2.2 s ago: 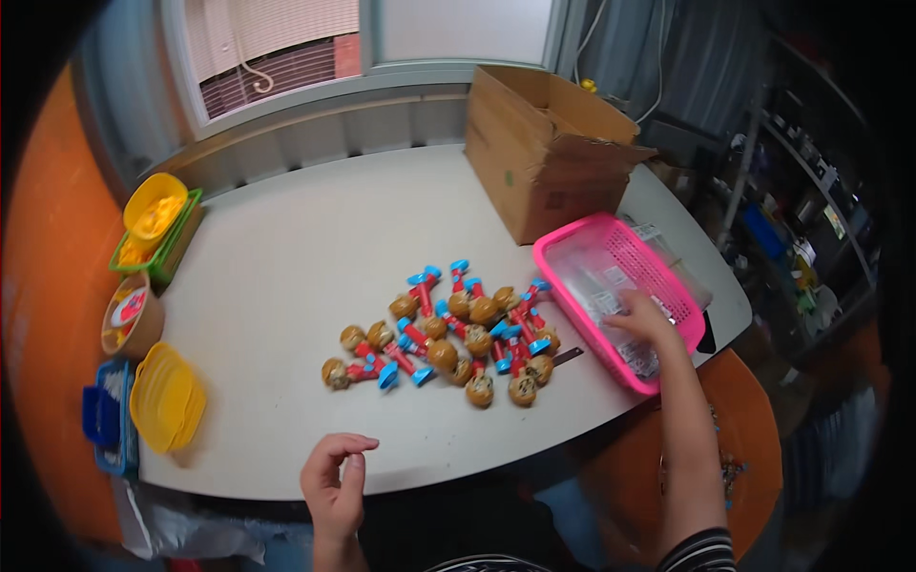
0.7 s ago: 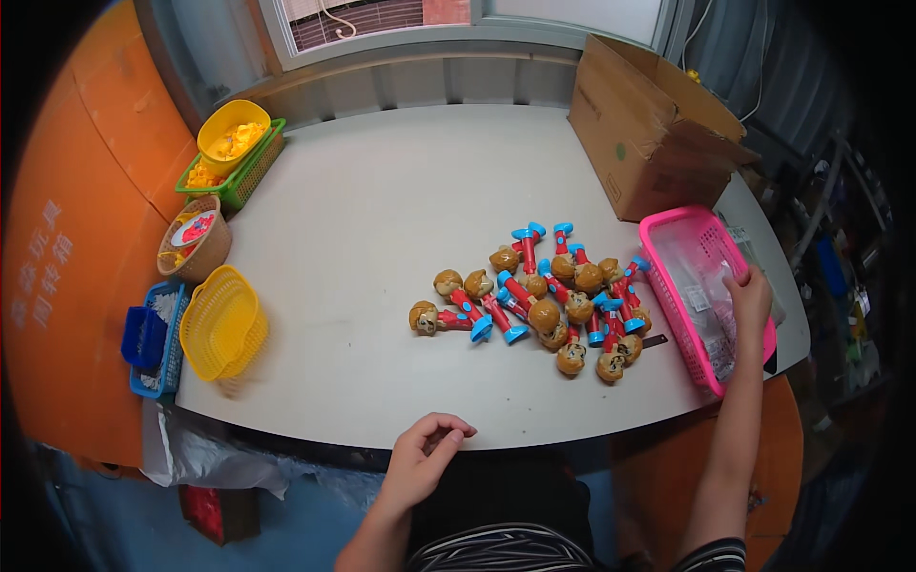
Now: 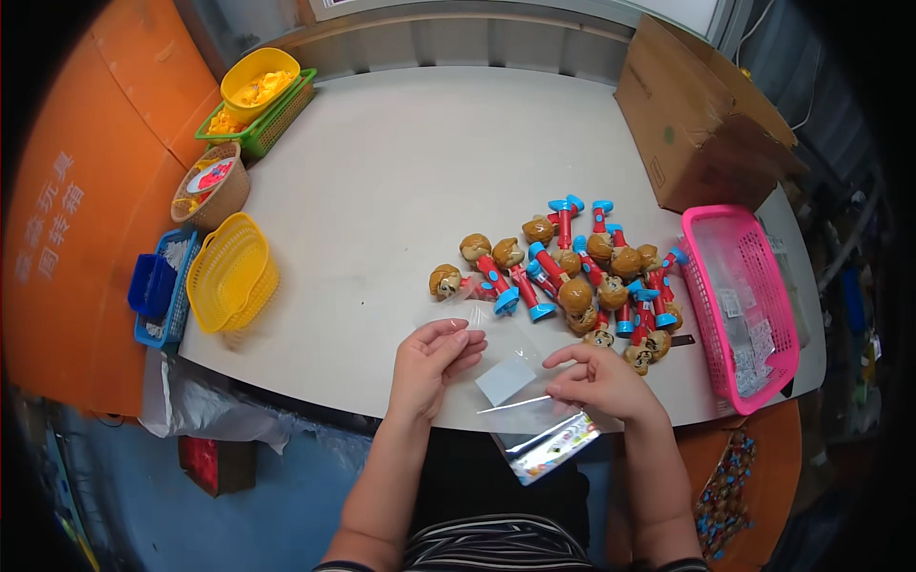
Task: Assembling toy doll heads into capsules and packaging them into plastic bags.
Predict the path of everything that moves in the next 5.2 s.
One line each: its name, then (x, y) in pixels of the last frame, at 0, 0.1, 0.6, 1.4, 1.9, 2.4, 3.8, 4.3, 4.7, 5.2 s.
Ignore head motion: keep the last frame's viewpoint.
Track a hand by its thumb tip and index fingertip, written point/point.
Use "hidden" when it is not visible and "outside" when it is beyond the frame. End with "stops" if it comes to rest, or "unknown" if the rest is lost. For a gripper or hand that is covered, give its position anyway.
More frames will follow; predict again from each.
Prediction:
clear plastic bag with printed header: (521, 400) (518, 399) (451, 368) (458, 353) (430, 353) (434, 345) (421, 343) (427, 335) stops
red toy doll with brown head and blue base: (522, 280) (522, 280) (522, 280) (522, 280) (522, 280) (515, 384) (521, 388) (507, 395) stops
left hand: (464, 332)/(466, 323) (466, 335)/(461, 326) (395, 321)/(387, 311) (513, 436)/(503, 396) (469, 395)/(465, 383) (481, 379)/(478, 367) (468, 381)/(464, 375) (472, 387)/(466, 377) (462, 377)/(456, 374) (474, 378)/(470, 367)
right hand: (551, 387)/(546, 370) (552, 393)/(546, 377) (516, 348)/(525, 321) (514, 394)/(517, 370) (521, 345)/(538, 316) (573, 379)/(561, 372) (563, 404)/(560, 390) (547, 420)/(552, 402) (542, 413)/(543, 400) (536, 413)/(535, 401)

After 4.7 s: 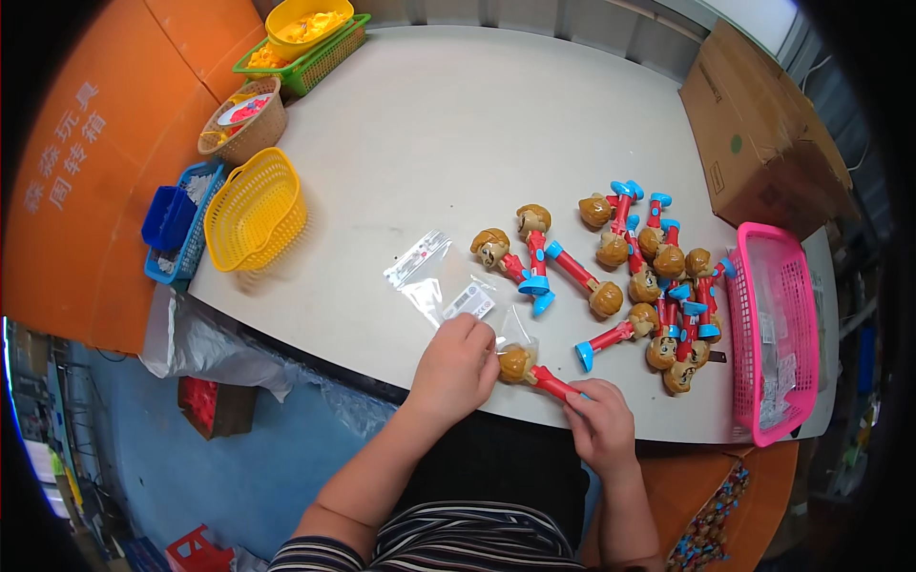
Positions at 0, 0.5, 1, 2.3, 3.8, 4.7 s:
clear plastic bag with printed header: (458, 297) (467, 301) (470, 308) (473, 318) stops
red toy doll with brown head and blue base: (544, 378) (544, 377) (534, 392) (478, 328) (471, 321) (470, 323)
left hand: (494, 354)/(488, 349) (508, 358)/(506, 345) (528, 363)/(526, 352) (511, 395)/(509, 384) (515, 414)/(522, 398) (511, 415)/(511, 407)
right hand: (571, 406)/(575, 393) (564, 405)/(569, 393) (541, 413)/(551, 399) (521, 378)/(533, 357) (529, 389)/(521, 380) (523, 393)/(521, 379)

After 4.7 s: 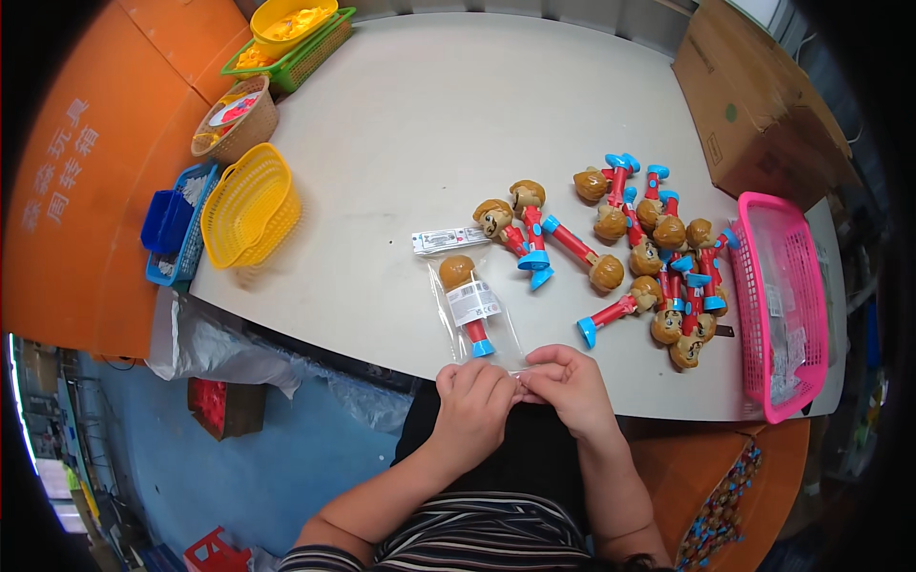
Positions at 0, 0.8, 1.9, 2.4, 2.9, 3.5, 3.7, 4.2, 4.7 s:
clear plastic bag with printed header: (469, 300) (471, 303) (480, 304) (486, 310) (488, 334) (490, 341) (485, 350) (488, 398) (472, 323)
red toy doll with brown head and blue base: (468, 303) (471, 302) (481, 304) (486, 314) (490, 340) (488, 342) (482, 351) (484, 410) (472, 337)
left hand: (515, 397)/(514, 388) (238, 172)/(238, 176) (487, 402)/(468, 374) (479, 393)/(464, 367) (498, 428)/(474, 373) (478, 427)/(465, 399) (472, 435)/(451, 402) (501, 408)/(470, 365) (479, 267)/(439, 259)
right hand: (527, 374)/(524, 359) (534, 364)/(539, 357) (544, 394)/(544, 374) (533, 365)/(535, 336) (532, 410)/(541, 347) (534, 414)/(545, 361) (541, 423)/(552, 374) (511, 451)/(523, 400) (516, 391)/(526, 350)

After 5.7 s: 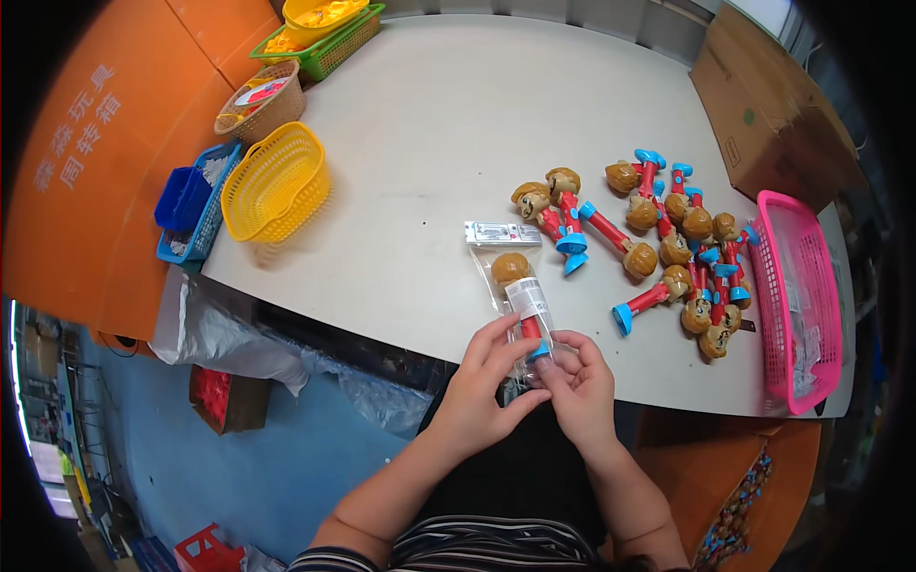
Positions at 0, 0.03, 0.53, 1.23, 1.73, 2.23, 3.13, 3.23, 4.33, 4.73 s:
clear plastic bag with printed header: (518, 297) (518, 296) (507, 285) (501, 293) (493, 306) (495, 306) (474, 320) (474, 319) (466, 339) (468, 340)
red toy doll with brown head and blue base: (524, 303) (524, 302) (507, 288) (501, 294) (495, 308) (497, 311) (478, 326) (478, 325) (477, 349) (482, 355)
left hand: (544, 392)/(538, 342) (543, 392)/(538, 344) (510, 373)/(511, 361) (477, 391)/(500, 374) (469, 393)/(477, 383) (477, 394)/(477, 388) (464, 394)/(452, 372) (466, 391)/(455, 369) (477, 388)/(477, 379) (483, 409)/(478, 358)
right hand: (543, 361)/(551, 335) (542, 361)/(551, 335) (520, 351)/(543, 324) (547, 396)/(538, 379) (546, 393)/(548, 386) (542, 385)/(552, 382) (540, 378)/(555, 367) (537, 377)/(542, 364) (512, 413)/(529, 377) (515, 416)/(533, 387)

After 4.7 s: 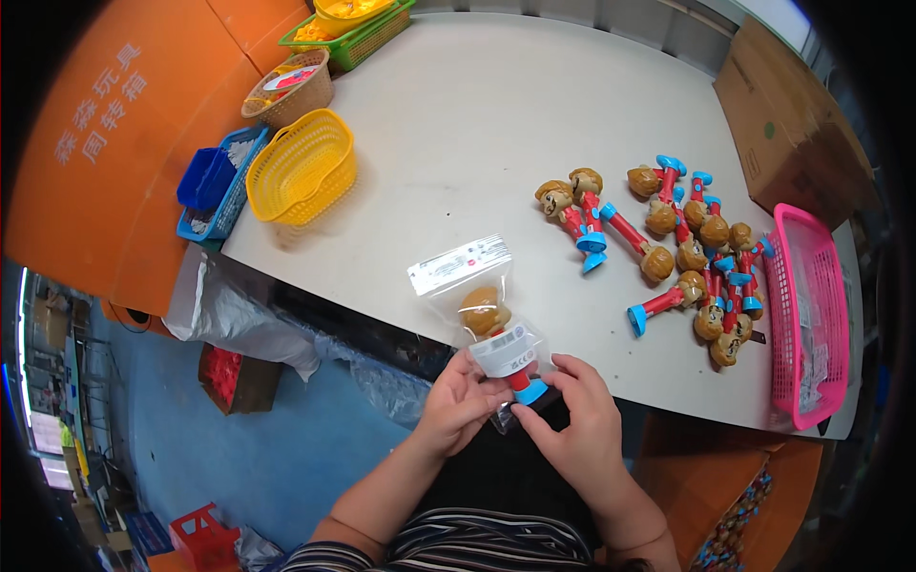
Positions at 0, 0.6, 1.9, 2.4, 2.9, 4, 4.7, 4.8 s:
clear plastic bag with printed header: (490, 329) (475, 347) (429, 364) (384, 358) hidden hidden hidden hidden
red toy doll with brown head and blue base: (502, 345) (491, 359) (446, 372) (391, 362) hidden hidden hidden hidden
red toy doll with brown head and blue base: (571, 222) (571, 222) (571, 222) (571, 222) (552, 236) (594, 392) (585, 389) (581, 384)
left hand: (499, 398)/(497, 347) (456, 336)/(477, 317) (444, 373)/(432, 328) (377, 341)/(388, 338) (404, 332)/(409, 319) (614, 420)/(618, 331) (585, 411)/(603, 369) (583, 403)/(597, 359)
right hand: (530, 407)/(550, 379) (527, 411)/(541, 375) (490, 413)/(518, 374) (574, 285)/(586, 261) (574, 259)/(582, 241) (584, 405)/(584, 378) (573, 426)/(579, 386) (578, 420)/(591, 376)

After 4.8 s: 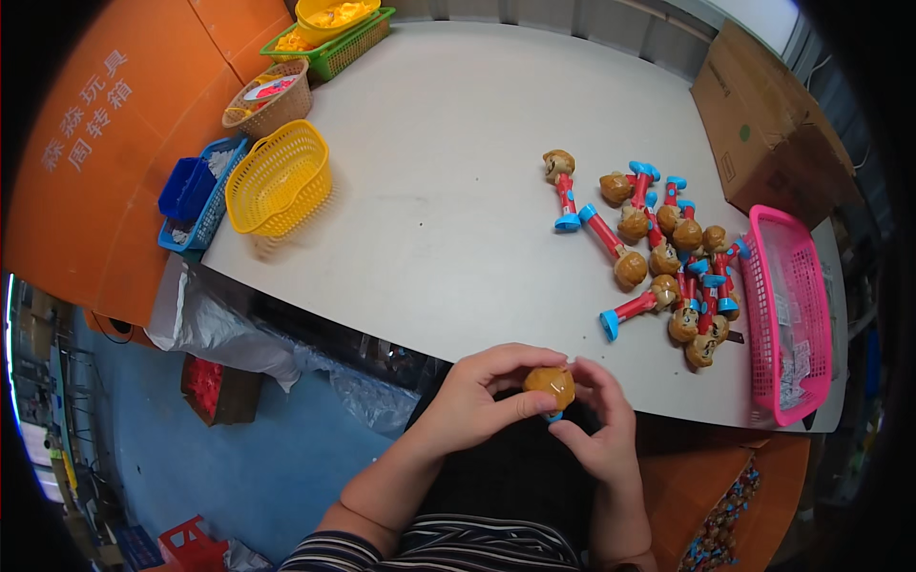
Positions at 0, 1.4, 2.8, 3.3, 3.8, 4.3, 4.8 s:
red toy doll with brown head and blue base: (550, 392) (537, 435) (584, 408) (615, 414) (596, 407) (599, 410) (575, 421)
left hand: (551, 411)/(565, 367) (541, 360)/(566, 381) (577, 419)/(587, 381) (604, 465)/(611, 424) (599, 454)/(590, 419) (592, 447)/(591, 419) (568, 406)/(587, 375)
right hand: (549, 427)/(562, 383) (562, 483)/(563, 476) (562, 453)/(601, 384) (663, 391)/(617, 368) (631, 365)/(583, 374) (626, 369)/(578, 379) (592, 388)/(570, 374)

